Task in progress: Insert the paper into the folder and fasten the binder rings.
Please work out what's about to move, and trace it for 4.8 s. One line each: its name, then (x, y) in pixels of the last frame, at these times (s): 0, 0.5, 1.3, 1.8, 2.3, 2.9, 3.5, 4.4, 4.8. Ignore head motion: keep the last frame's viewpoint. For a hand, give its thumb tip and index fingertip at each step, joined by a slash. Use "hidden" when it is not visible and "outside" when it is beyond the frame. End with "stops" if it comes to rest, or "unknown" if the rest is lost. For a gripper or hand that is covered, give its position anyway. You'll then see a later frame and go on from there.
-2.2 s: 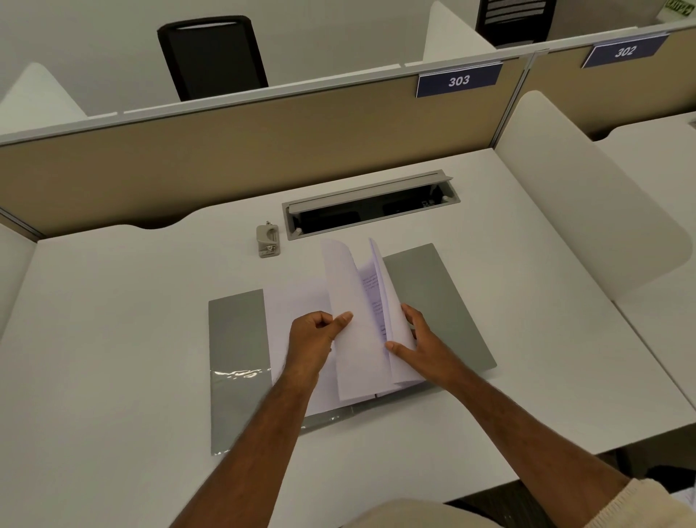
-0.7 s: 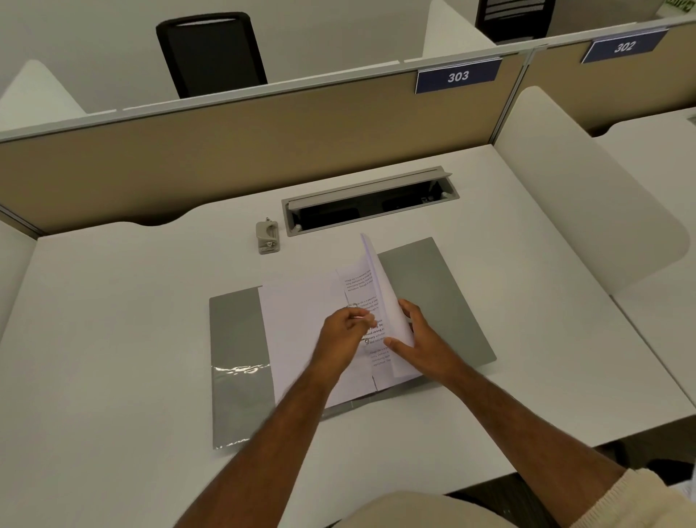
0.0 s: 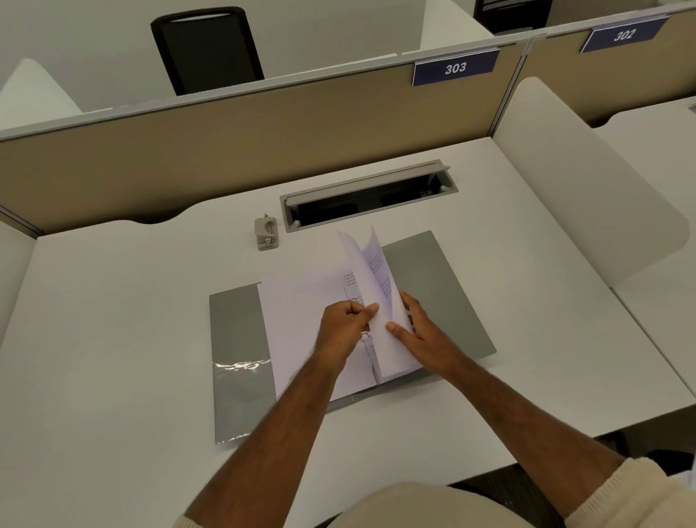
stack of printed paper sheets: (348, 320) (343, 324) (338, 330) (334, 327) (322, 326) (314, 339) (317, 335) stops
left hand: (372, 304)/(369, 312) (316, 311)/(313, 324) (273, 348)/(270, 359) (347, 292)/(349, 303) (314, 300)/(315, 297) (276, 330)/(276, 342) (299, 344)/(269, 342) (320, 343)/(279, 336) (321, 339)/(278, 336)
right hand: (385, 324)/(397, 294) (388, 327)/(402, 295) (389, 326)/(401, 294) (358, 341)/(374, 295) (358, 335)/(365, 304) (359, 343)/(364, 325) (354, 338)/(356, 317) stops

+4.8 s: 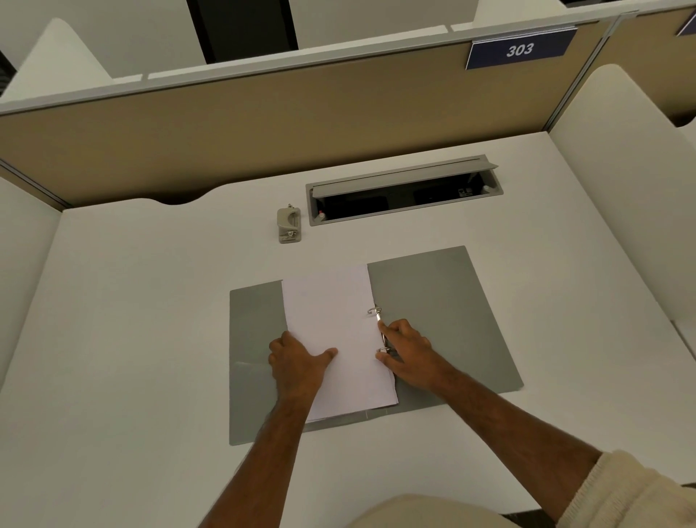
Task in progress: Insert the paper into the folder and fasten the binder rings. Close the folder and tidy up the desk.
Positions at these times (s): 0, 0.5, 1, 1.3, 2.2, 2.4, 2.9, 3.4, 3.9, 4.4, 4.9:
grey ring binder: (372, 337) (372, 337) (372, 337) (372, 337) (372, 337) (372, 337) (372, 337) (360, 344) (348, 348) (380, 350) (392, 337)
stack of printed paper sheets: (338, 341) (350, 341) (363, 332) (385, 329) (423, 327) (431, 327) (425, 333) (425, 333) (425, 333) (425, 333) hidden
left hand: (339, 349)/(293, 339) (349, 338)/(323, 331) (367, 325)/(359, 319) (393, 318)/(377, 310) (397, 338)/(386, 316) (376, 337)/(368, 320) (283, 353)/(260, 335) (253, 361)/(214, 358) (224, 328)/(209, 325) (329, 324)/(322, 301) (374, 367)/(346, 334)
right hand: (377, 352)/(380, 322) (378, 349)/(379, 323) (422, 327)/(419, 319) (426, 325)/(425, 322) (469, 298)/(444, 312) (478, 303)/(466, 310) (488, 329)/(502, 322) (474, 342)/(499, 325) (465, 343)/(485, 325) (450, 344)/(460, 326) (470, 330)/(459, 332)

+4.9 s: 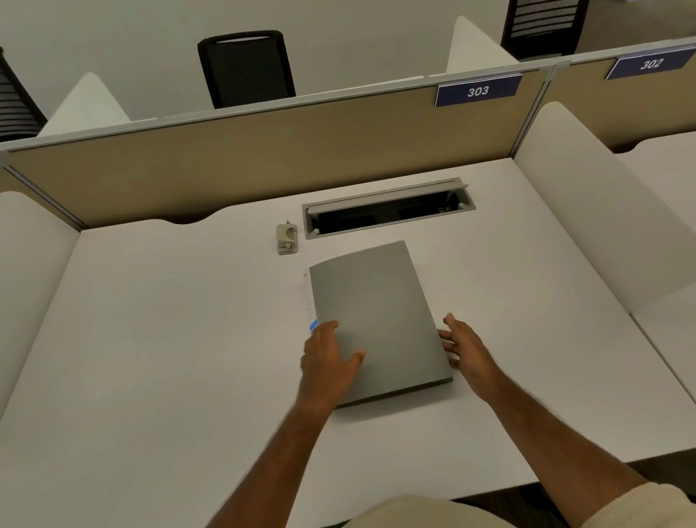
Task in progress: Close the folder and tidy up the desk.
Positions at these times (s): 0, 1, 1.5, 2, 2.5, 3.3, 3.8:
grey ring binder: (377, 322) (378, 332) (386, 319) (423, 277) (459, 262) (473, 260) (470, 258)
left hand: (363, 350)/(337, 325) (347, 360)/(321, 355) (358, 347)/(330, 331) (397, 304)/(367, 289) (438, 285)/(407, 273) (452, 279)/(425, 273) (447, 280)/(418, 275)
right hand: (446, 317)/(438, 323) (419, 358)/(430, 330) (432, 340)/(439, 311) (474, 297)/(480, 270) (508, 279)/(515, 255) (514, 277)/(524, 259) (513, 271)/(531, 258)

